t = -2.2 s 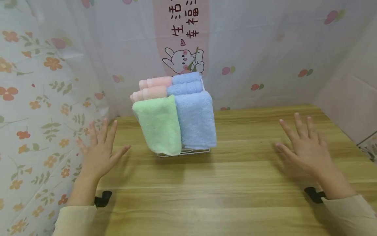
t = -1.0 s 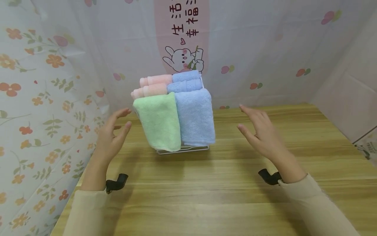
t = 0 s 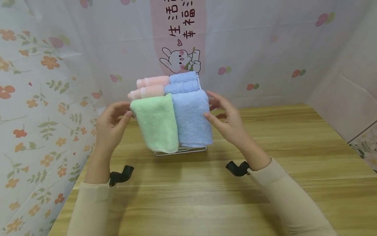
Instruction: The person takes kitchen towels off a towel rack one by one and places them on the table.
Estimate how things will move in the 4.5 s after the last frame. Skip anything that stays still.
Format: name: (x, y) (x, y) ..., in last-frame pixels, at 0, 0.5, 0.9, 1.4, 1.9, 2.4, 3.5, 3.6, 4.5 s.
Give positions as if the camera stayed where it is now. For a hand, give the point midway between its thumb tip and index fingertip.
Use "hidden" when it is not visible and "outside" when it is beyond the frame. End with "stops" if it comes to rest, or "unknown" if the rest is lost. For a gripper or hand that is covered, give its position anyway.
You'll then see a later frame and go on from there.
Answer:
light blue folded towel: (193, 118) (193, 118) (192, 119) (195, 119) (195, 116) (195, 111) (208, 87) (210, 84) (244, 84)
right hand: (207, 103) (197, 98) (194, 100) (195, 99) (196, 98) (197, 94) (224, 67) (230, 66) (266, 68)

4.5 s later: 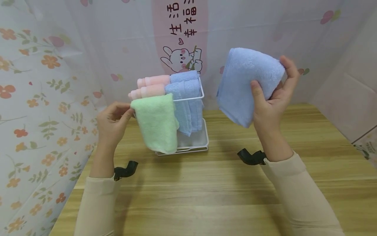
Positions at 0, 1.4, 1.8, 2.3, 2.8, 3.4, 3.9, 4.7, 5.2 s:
light blue folded towel: (246, 83) (229, 120) (225, 124) (223, 123) (225, 124) (226, 124) (228, 125) stops
right hand: (269, 67) (237, 105) (230, 110) (228, 108) (230, 110) (234, 113) (238, 116) (226, 114) (207, 113)

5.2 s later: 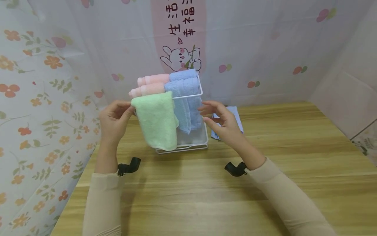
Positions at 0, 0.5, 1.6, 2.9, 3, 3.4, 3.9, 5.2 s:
light green towel: (156, 120) (156, 120) (156, 120) (158, 119) (158, 118) (163, 110) (167, 105) (204, 65)
right hand: (205, 111) (184, 109) (163, 101) (159, 100) (159, 99) (168, 91) (178, 87) (222, 64)

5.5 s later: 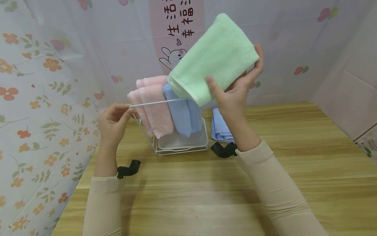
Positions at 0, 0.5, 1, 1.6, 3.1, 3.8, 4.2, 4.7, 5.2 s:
light green towel: (214, 60) (232, 58) (245, 70) (257, 93) (255, 124) (256, 126) stops
right hand: (234, 61) (256, 60) (268, 67) (264, 87) (258, 114) (258, 123) (260, 123) (254, 111) (228, 98)

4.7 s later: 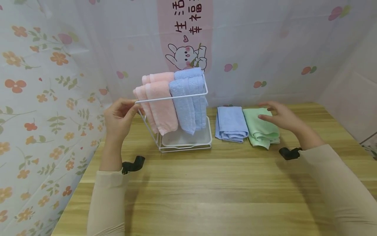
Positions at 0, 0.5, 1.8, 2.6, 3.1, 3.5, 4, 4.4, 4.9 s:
blue towel with woven border: (189, 102) (189, 102) (188, 103) (189, 101) (187, 97) (186, 94) (186, 88) (188, 81) (191, 76)
right hand: (260, 111) (234, 97) (193, 85) (193, 82) (193, 78) (192, 73) (195, 67) (199, 58) (204, 53)

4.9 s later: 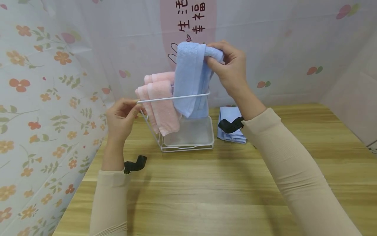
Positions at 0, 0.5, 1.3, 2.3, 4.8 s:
blue towel with woven border: (194, 75) (200, 61) (217, 47) (260, 72) (296, 126)
right hand: (208, 52) (218, 40) (246, 29) (285, 48) (299, 105)

